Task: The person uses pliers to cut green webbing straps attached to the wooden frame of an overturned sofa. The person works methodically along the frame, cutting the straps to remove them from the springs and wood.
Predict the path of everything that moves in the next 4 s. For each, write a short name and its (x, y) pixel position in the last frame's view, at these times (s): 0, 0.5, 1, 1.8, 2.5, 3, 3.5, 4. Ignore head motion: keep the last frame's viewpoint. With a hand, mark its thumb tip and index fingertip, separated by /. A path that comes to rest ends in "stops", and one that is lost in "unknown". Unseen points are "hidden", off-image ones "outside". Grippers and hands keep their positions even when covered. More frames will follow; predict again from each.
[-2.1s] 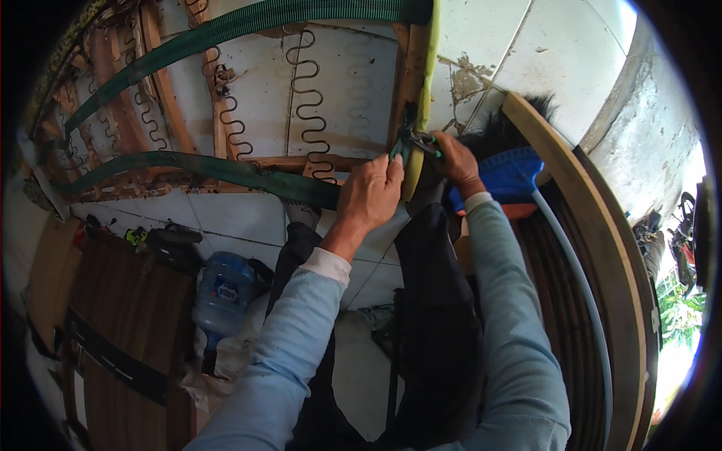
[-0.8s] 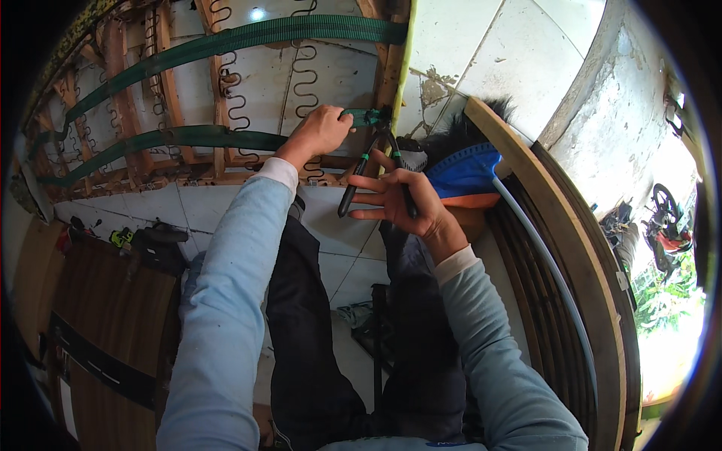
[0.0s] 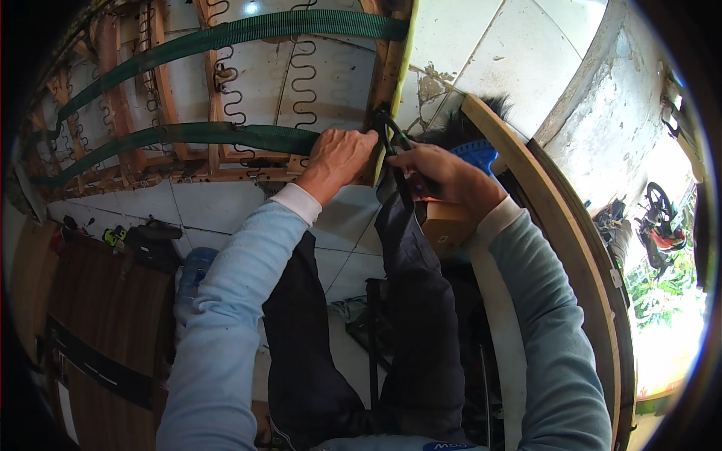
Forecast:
black pliers with green-banded handles: (397, 147) (410, 136) (351, 309) (417, 180) (377, 168) (381, 151) (380, 140) (377, 156)
green webbing strap: (192, 132) (200, 142) (161, 154) (135, 145) stops
left hand: (366, 143)/(361, 143) (366, 151)/(356, 152) (270, 275)/(266, 272) (388, 110)/(371, 105) (376, 111)/(365, 109) (373, 124)/(378, 142) (373, 118)/(386, 134) (348, 127)/(359, 136)
right hand: (394, 161)/(390, 164) (422, 139)/(421, 130) (365, 326)/(364, 310) (398, 196)/(403, 182) (374, 187)/(369, 167) (382, 166)/(362, 145) (388, 141)/(374, 134) (366, 158)/(361, 171)

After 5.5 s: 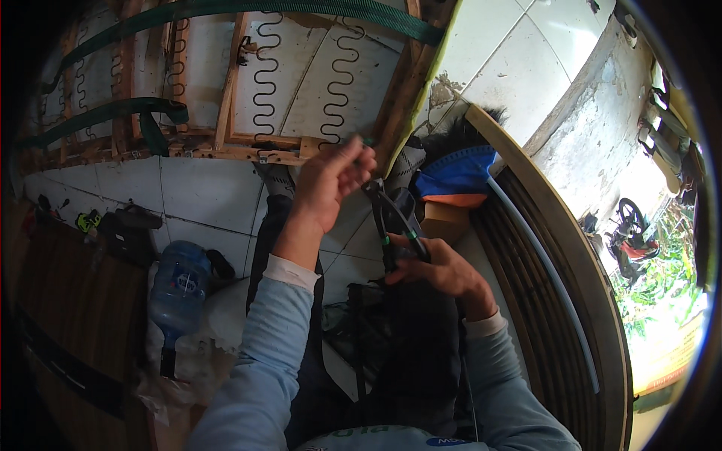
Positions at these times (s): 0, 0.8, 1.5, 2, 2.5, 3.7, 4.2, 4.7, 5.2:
black pliers with green-banded handles: (395, 225) (418, 163) (403, 157) (406, 141) (407, 133) (407, 149) (419, 130) (421, 126) (423, 160)
small scrap of green webbing: (367, 142) (287, 93) stops
left hand: (343, 136)/(352, 142) (409, 103)/(392, 97) (394, 116)/(386, 109) (391, 112)/(385, 114) (395, 115)/(402, 130) (382, 98)/(380, 108) (408, 112)/(417, 124) (410, 110)/(419, 121) (413, 131)/(409, 141)
right hand: (403, 261)/(390, 239) (413, 180)/(408, 170) (403, 173)/(392, 168) (409, 152)/(393, 151) (401, 135)/(393, 140) (409, 165)/(394, 159) (423, 131)/(408, 140) (423, 118)/(414, 128) (425, 178)/(424, 165)

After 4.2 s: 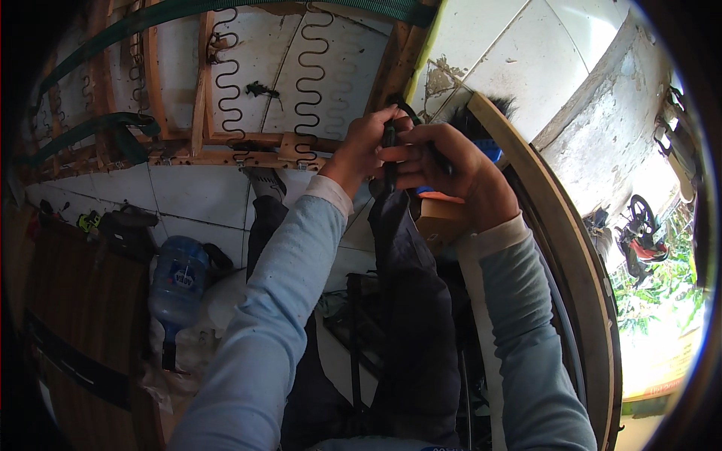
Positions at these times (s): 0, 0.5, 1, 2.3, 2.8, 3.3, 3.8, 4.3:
black pliers with green-banded handles: (403, 129) (405, 125) (414, 158) (393, 125) (399, 138) (397, 159) (399, 129) (394, 137)
left hand: (395, 105)/(406, 118) (398, 101)/(408, 114) (401, 126)/(399, 135) (383, 105)/(394, 117) (387, 112)/(397, 122) (388, 130)/(393, 139) (391, 108)/(399, 123) (391, 109)/(392, 120)
right hand: (407, 131)/(390, 140) (408, 115)/(397, 128) (414, 179)/(414, 163) (406, 115)/(388, 117) (399, 141)/(388, 152) (395, 181)/(386, 180) (416, 126)/(399, 128) (388, 145)/(382, 152)

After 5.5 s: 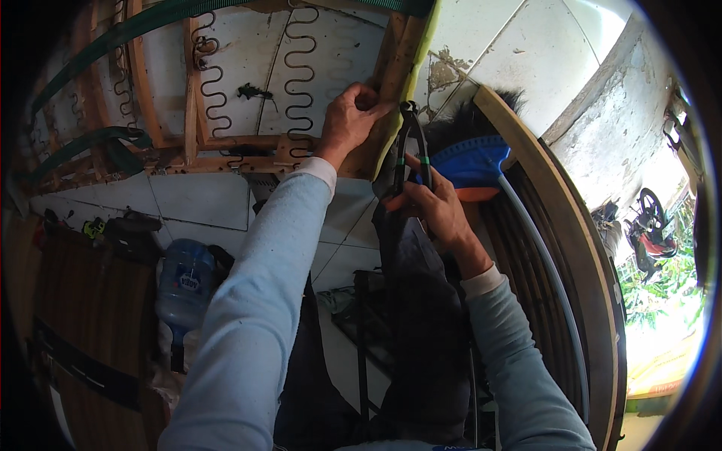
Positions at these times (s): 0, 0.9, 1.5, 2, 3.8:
black pliers with green-banded handles: (412, 152) (403, 124) (397, 122) (407, 141) (396, 144)
left hand: (393, 101)/(371, 98) (385, 99)/(388, 118) (385, 100)/(397, 119) (391, 113)/(393, 135) (384, 59)/(386, 52)
right hand: (412, 183)/(404, 161) (412, 132)/(390, 132) (395, 128)/(392, 133) (410, 162)/(399, 163) (398, 169)/(388, 144)

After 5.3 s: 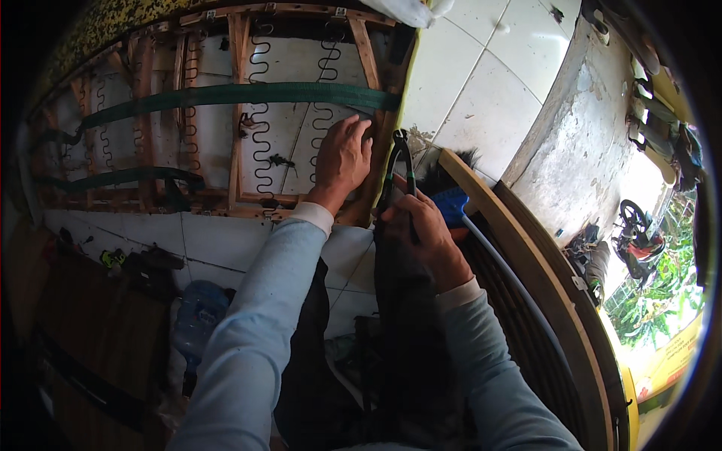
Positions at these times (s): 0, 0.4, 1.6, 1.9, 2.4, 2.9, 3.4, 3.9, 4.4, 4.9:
black pliers with green-banded handles: (399, 176) (400, 141) (410, 117) (411, 115) (414, 123) (412, 133) (413, 138) (423, 119) (414, 139) (405, 135)
green webbing strap: (214, 95) (221, 98) (220, 110) (220, 108) (229, 101) (242, 105) (228, 112) (232, 104) (243, 119) (238, 135)
left hand: (372, 139)/(369, 122) (379, 103)/(377, 89) (382, 115)/(384, 110) (384, 117)/(389, 112) (378, 106)/(385, 101) (382, 110)/(380, 101) (375, 114)/(378, 104) (384, 115)/(391, 106) (388, 115)/(381, 119) (397, 125)/(392, 138)
right hand: (399, 200)/(394, 180) (404, 155)/(397, 147) (415, 115)/(412, 128) (420, 121)/(419, 132) (406, 124)/(413, 127) (408, 142)/(412, 137) (415, 155)/(419, 161) (435, 126)/(438, 133) (411, 149)/(421, 158) (403, 141)/(406, 133)

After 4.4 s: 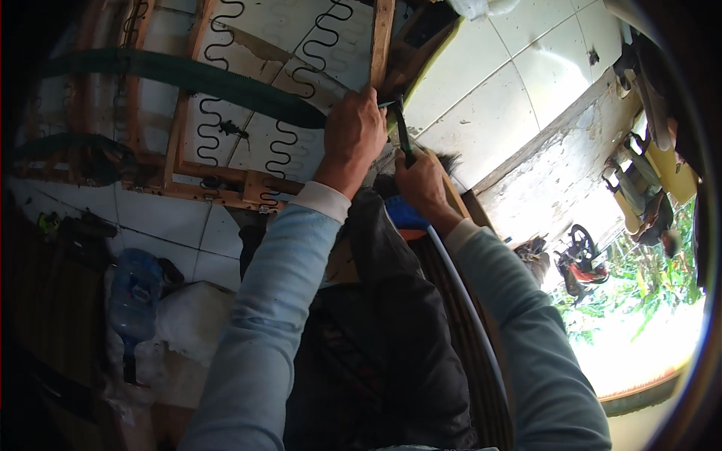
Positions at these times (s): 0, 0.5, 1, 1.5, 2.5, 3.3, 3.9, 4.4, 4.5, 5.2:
black pliers with green-banded handles: (404, 138) (390, 123) (391, 140) (376, 144) (379, 144) (387, 146) (394, 136) (388, 140) (387, 138) (387, 148)
green webbing strap: (197, 77) (193, 98) (188, 80) (182, 72) (187, 85) (174, 84) (187, 80) stops
left hand: (383, 106)/(373, 108) (392, 123)/(380, 133) (372, 96)/(353, 95) (363, 80)/(370, 94) (371, 102)/(357, 110) (362, 97)/(354, 107) (363, 88)/(355, 100) (376, 103)/(359, 107) (378, 104)/(361, 111) (360, 104)/(363, 94)
right hand: (398, 150)/(405, 160) (385, 130)/(390, 122) (388, 160)/(389, 160) (375, 173)/(354, 141) (370, 159)/(372, 167) (379, 177)/(374, 170) (403, 144)/(367, 129) (387, 141)/(370, 168) (379, 146)/(371, 170) (384, 174)/(376, 169)

